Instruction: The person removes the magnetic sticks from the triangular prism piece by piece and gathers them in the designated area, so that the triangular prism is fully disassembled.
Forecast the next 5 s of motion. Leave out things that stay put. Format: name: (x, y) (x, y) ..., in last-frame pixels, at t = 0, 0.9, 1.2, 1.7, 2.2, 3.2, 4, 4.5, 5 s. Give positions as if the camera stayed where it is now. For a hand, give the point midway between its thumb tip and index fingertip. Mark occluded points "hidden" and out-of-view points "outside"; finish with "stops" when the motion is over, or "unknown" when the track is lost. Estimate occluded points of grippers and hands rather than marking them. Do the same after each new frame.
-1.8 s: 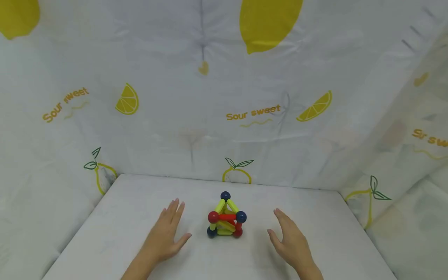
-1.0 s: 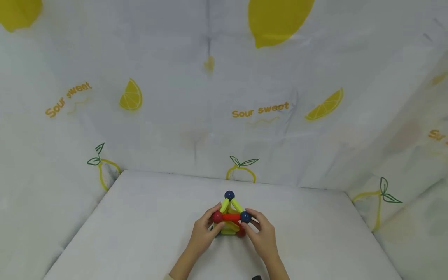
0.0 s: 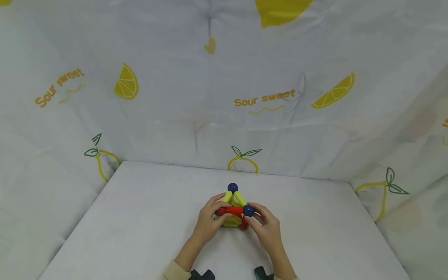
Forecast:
blue magnetic ball: (249, 211) (252, 212) (250, 211) (267, 201) (269, 194) stops
short red magnetic stick: (235, 210) (236, 210) (236, 210) (235, 210) (234, 210) (235, 210) (235, 211) (237, 213) (276, 204)
right hand: (252, 211) (255, 213) (255, 212) (272, 201) (274, 195) (264, 207) (243, 212) (245, 213) (284, 203)

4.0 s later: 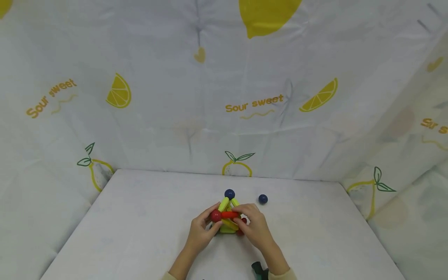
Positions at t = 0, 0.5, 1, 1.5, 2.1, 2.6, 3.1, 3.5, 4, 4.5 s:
short red magnetic stick: (230, 215) (231, 216) (269, 206) (279, 204) (276, 206) stops
right hand: (237, 216) (239, 216) (278, 205) (289, 204) (287, 205) (289, 205) (255, 207) (243, 209) (245, 207) (246, 207)

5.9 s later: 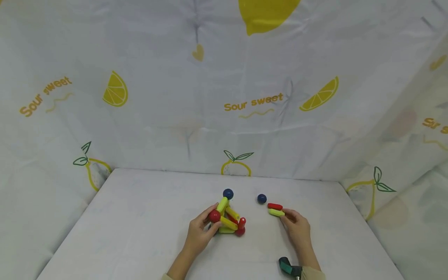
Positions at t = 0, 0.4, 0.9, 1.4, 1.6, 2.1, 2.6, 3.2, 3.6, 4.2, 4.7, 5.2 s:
short red magnetic stick: (242, 222) (242, 223) (242, 223) (242, 222) (244, 221) (266, 218) (276, 218) stops
long yellow magnetic stick: (233, 214) (232, 216) (232, 216) (232, 216) (233, 216) (232, 215) (232, 215) (230, 217) (231, 217) (231, 217) (240, 216) (243, 220)
left hand: (225, 215) (225, 215) (226, 216) (225, 215) (226, 215) (225, 216) (225, 216) (223, 218) (225, 223) stops
right hand: (289, 214) (293, 212) (248, 220) (245, 220) (250, 216) (273, 215) (287, 220) (292, 217) (250, 218) (238, 218) (249, 216) (258, 216)

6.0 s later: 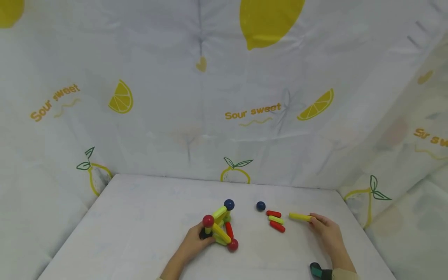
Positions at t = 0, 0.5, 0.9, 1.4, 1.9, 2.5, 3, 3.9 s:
blue magnetic ball: (229, 205) (231, 206) (234, 213) (233, 213) (233, 213) (234, 213) (234, 212) (247, 207)
short lime-green magnetic stick: (227, 213) (229, 215) (231, 221) (231, 221) (231, 222) hidden hidden (232, 221)
left hand: (220, 232) (219, 232) (218, 231) (217, 231) (217, 226) (223, 218) stops
right hand: (317, 217) (318, 216) (318, 218) (322, 217) (290, 208) (237, 214) (238, 213) (252, 208)

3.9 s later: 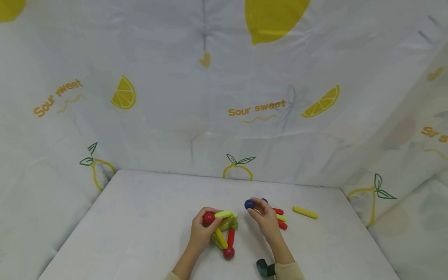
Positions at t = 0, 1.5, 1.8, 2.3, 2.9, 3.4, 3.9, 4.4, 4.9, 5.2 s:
short lime-green magnetic stick: (234, 218) (235, 218) (235, 218) (235, 218) (239, 214) (262, 219) (280, 229) stops
right hand: (254, 205) (256, 205) (254, 206) (240, 211) (244, 213) (268, 217) (290, 230) (294, 226) (240, 217) (231, 214)

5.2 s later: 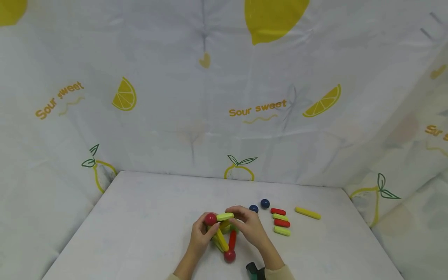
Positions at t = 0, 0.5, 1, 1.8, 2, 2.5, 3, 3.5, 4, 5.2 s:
short lime-green magnetic stick: (225, 216) (226, 216) (250, 215) (285, 237) stops
long yellow magnetic stick: (225, 224) (225, 224) (228, 223) (225, 221) (226, 221) (227, 226) (229, 226) (247, 222) (309, 219) (303, 217)
left hand: (223, 221) (224, 221) (224, 222) (223, 224) (222, 228) (221, 227) (223, 234) (224, 234) (224, 235) (223, 231)
right hand: (232, 215) (234, 214) (259, 215) (294, 239) (295, 239) (266, 229) (235, 224) (260, 219) (322, 220) (314, 214)

